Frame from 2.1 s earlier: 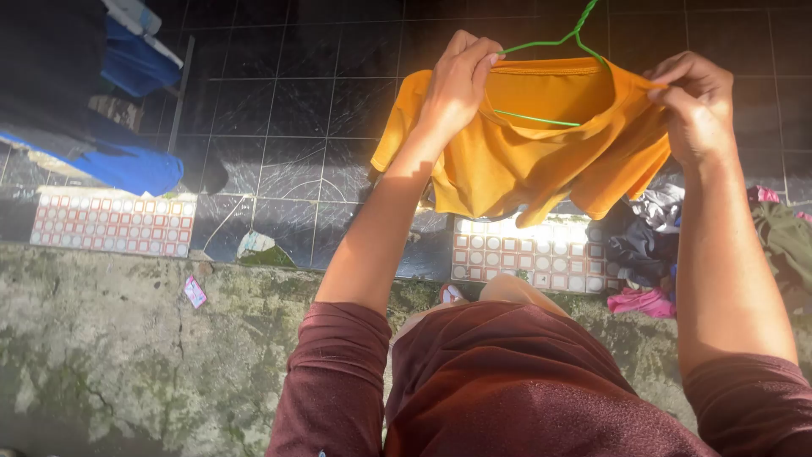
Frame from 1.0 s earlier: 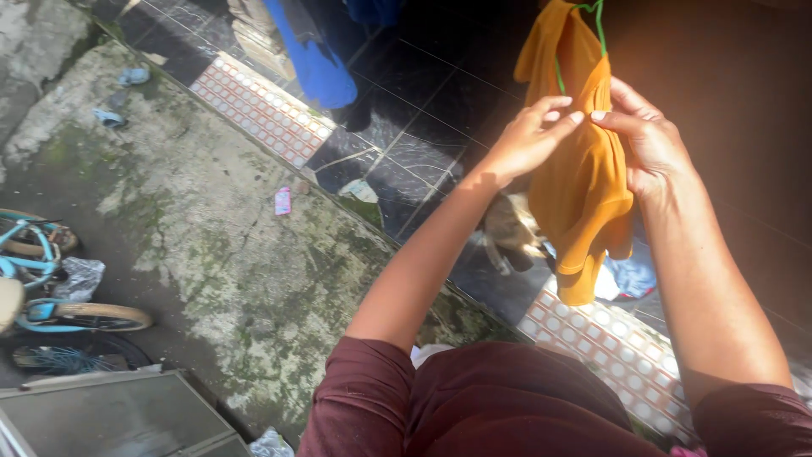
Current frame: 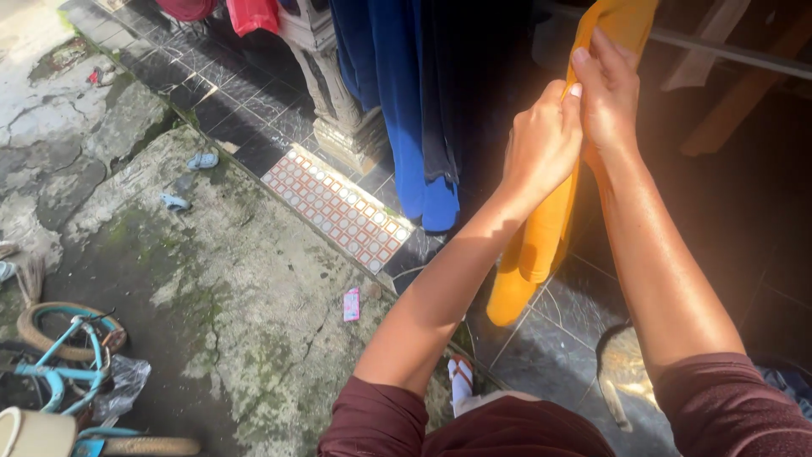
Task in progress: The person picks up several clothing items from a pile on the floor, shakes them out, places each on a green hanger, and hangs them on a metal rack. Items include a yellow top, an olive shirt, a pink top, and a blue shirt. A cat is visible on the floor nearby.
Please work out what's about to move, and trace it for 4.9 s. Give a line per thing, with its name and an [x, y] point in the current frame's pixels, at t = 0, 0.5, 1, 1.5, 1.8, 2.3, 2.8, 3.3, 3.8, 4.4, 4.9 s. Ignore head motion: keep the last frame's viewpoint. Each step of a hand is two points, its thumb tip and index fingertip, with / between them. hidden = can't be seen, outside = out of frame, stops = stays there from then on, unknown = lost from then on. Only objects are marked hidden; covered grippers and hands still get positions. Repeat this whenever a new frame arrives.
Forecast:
yellow top on green hanger: [558, 190] [544, 40] outside outside outside outside outside outside hidden hidden hidden
left hand: [574, 90]/[564, 117] outside outside outside outside outside [655, 255]/[671, 235] outside outside outside outside
right hand: [580, 53]/[574, 50] outside outside outside outside outside [665, 239]/[677, 228] outside outside outside outside

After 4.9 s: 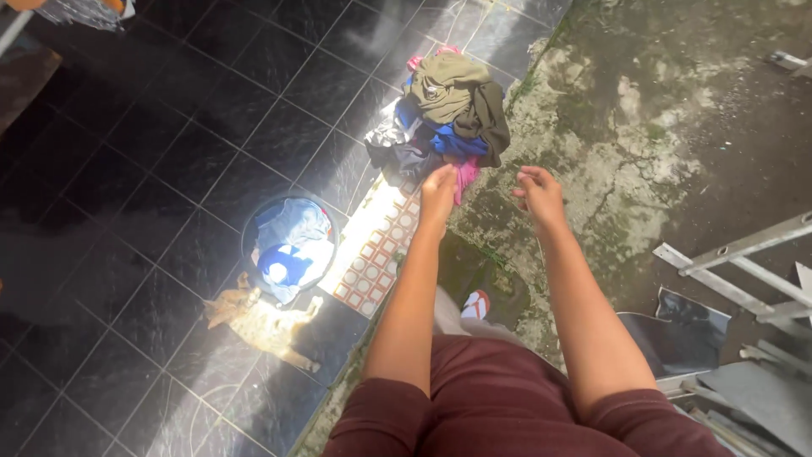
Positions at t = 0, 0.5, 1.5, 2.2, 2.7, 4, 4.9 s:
olive green shirt: [462, 96] [462, 96] [451, 64] [511, 63] [522, 23] [412, 69] [331, 157]
left hand: [454, 172]/[450, 166] [463, 114]/[461, 118] [454, 103]/[455, 125] [510, 51]/[494, 59] outside/[493, 15] [396, 170]/[377, 186] [243, 241]/[250, 215]
right hand: [520, 174]/[522, 169] [520, 109]/[520, 110] [481, 87]/[482, 82] [512, 21]/[504, 44] [536, 15]/[532, 12] [433, 11]/[421, 25] [364, 159]/[354, 163]

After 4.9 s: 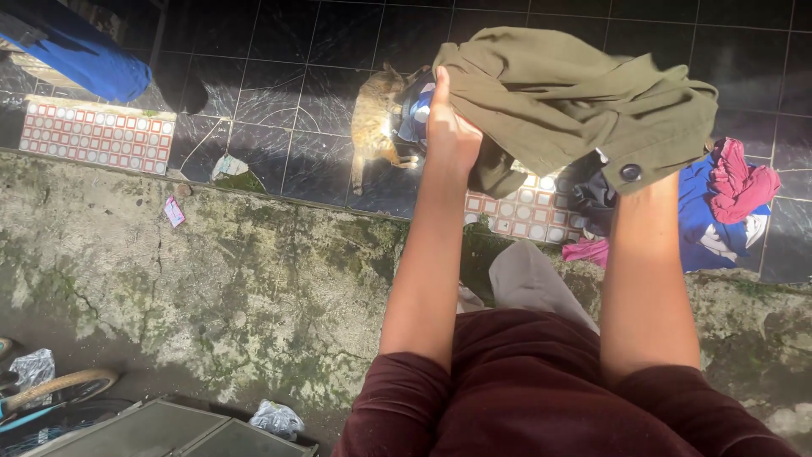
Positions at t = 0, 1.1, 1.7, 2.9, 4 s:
olive green shirt: [565, 108] [570, 92] [643, 86] [519, 77] [560, 70]
left hand: [439, 66]/[467, 59] [481, 62]/[467, 43] [614, 93]/[611, 65] [475, 1]/[483, 6] [524, 1]/[534, 17]
right hand: [577, 144]/[568, 134] [666, 13]/[679, 12] [687, 16]/[683, 17] [570, 44]/[570, 44] outside

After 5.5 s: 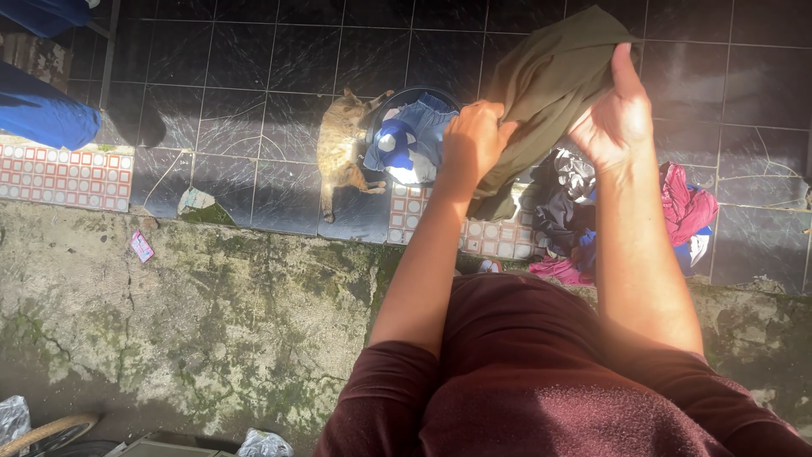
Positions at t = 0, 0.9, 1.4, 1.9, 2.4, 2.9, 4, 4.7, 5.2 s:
olive green shirt: [548, 95] [509, 128] [520, 129] [524, 122] [507, 131] [520, 125] [524, 131] [519, 143] [548, 161]
left hand: [514, 125]/[497, 135] [456, 63]/[456, 71] [498, 62]/[492, 67] [506, 95]/[508, 103] [489, 104]/[478, 72] [473, 118]/[486, 91] [473, 99]/[480, 43] [393, 61]/[384, 87] [517, 125]/[520, 134]
right hand: [622, 44]/[579, 34] [534, 97]/[529, 102] [570, 63]/[547, 79] [579, 59]/[561, 74] [544, 92]/[557, 85] [563, 68]/[545, 68] [579, 65]/[555, 86] [574, 81]/[568, 109] [572, 78]/[565, 110]

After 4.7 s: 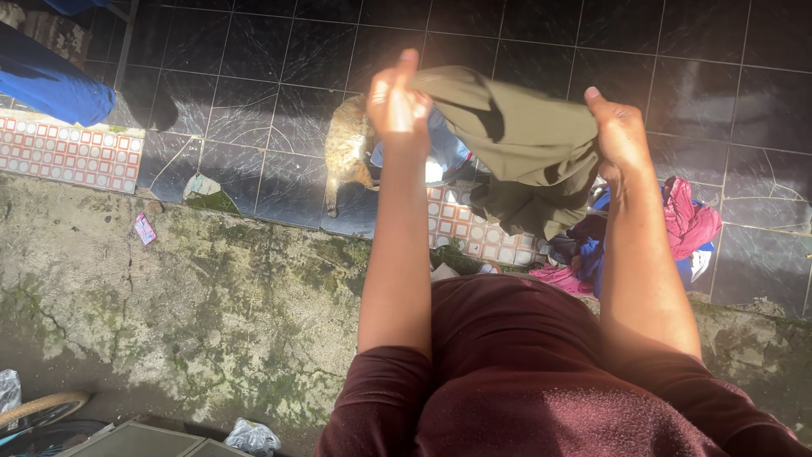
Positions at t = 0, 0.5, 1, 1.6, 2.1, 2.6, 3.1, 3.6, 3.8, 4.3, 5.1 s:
olive green shirt: [530, 146] [557, 166] [552, 161] [554, 168] [514, 120] [487, 128] [567, 128] [548, 136] [533, 132] [523, 148] [522, 138]
left hand: [411, 55]/[400, 81] [529, 128]/[532, 137] [494, 100]/[495, 99] [553, 149]/[505, 157] [498, 91]/[465, 104] [421, 53]/[412, 96] [568, 142]/[533, 104] [437, 88]/[446, 68] [446, 80]/[455, 81] [488, 91]/[488, 91] [494, 109]/[455, 81]
right hand: [589, 88]/[580, 115] [587, 84]/[577, 116] [594, 90]/[577, 116] [578, 90]/[584, 89] [594, 66]/[623, 56] [554, 118]/[550, 126] [611, 53]/[596, 70] [680, 54]/[666, 87] [671, 46]/[656, 84] [618, 86]/[634, 83] [587, 85]/[595, 110]

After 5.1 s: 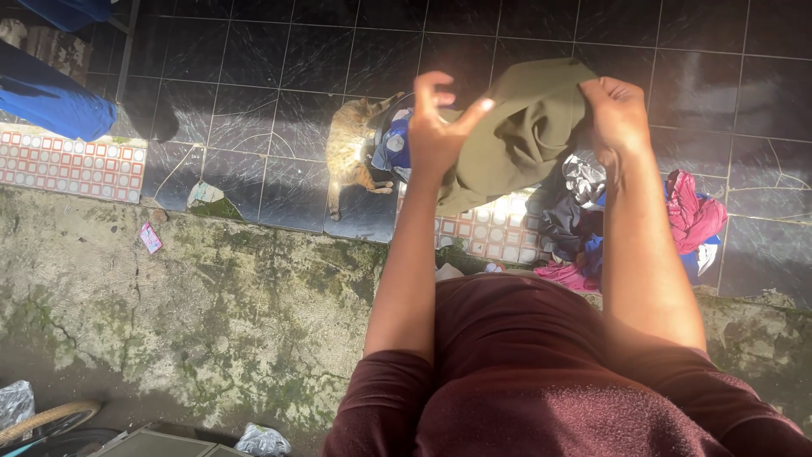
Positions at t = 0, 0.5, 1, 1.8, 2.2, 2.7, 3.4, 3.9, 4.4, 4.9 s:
olive green shirt: [520, 133] [513, 135] [488, 122] [534, 143] [536, 140] [521, 127] [514, 114] [492, 159] [532, 121] [500, 131]
left hand: [490, 105]/[451, 79] [488, 79]/[478, 102] [456, 124]/[463, 101] [539, 97]/[530, 100] [522, 97]/[520, 103] [515, 85]/[465, 82] [482, 85]/[475, 92] [487, 112]/[489, 106] [516, 87]/[525, 92] [489, 79]/[500, 91]
right hand: [584, 78]/[593, 103] [516, 126]/[535, 59] [539, 112]/[528, 119] [571, 63]/[586, 89] [593, 64]/[580, 74] [643, 73]/[626, 81] [606, 59]/[620, 54] [515, 112]/[514, 108] [588, 58]/[585, 57] [511, 109]/[526, 121]

